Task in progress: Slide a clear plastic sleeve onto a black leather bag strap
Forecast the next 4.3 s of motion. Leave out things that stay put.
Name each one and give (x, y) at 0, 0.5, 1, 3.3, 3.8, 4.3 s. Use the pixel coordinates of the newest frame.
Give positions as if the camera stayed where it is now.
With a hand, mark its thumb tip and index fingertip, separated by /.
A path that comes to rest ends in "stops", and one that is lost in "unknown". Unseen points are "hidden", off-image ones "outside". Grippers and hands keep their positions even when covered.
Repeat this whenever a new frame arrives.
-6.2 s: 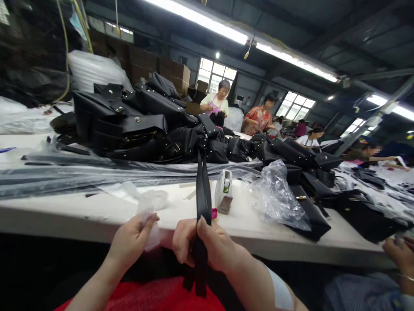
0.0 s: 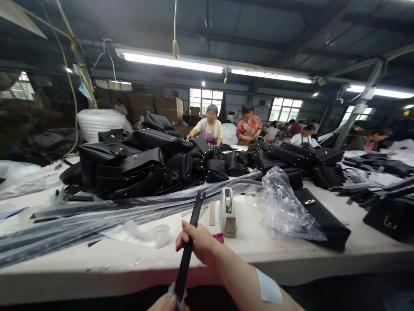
black leather strap: (190, 242) hidden hidden hidden (208, 189) (175, 192)
clear plastic sleeve: hidden hidden hidden hidden (208, 191) (175, 192)

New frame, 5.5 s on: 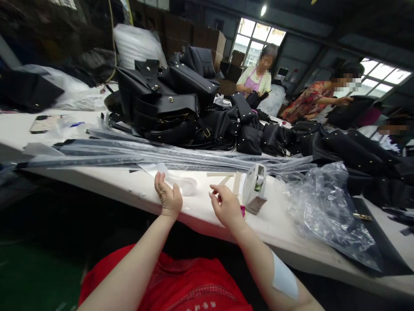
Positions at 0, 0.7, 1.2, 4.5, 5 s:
clear plastic sleeve: (173, 181) (172, 218) outside hidden hidden
left hand: (174, 185)/(163, 174) (147, 227)/(162, 217) (189, 291)/(199, 270) unknown
right hand: (213, 196)/(210, 189) (211, 232)/(207, 237) outside unknown

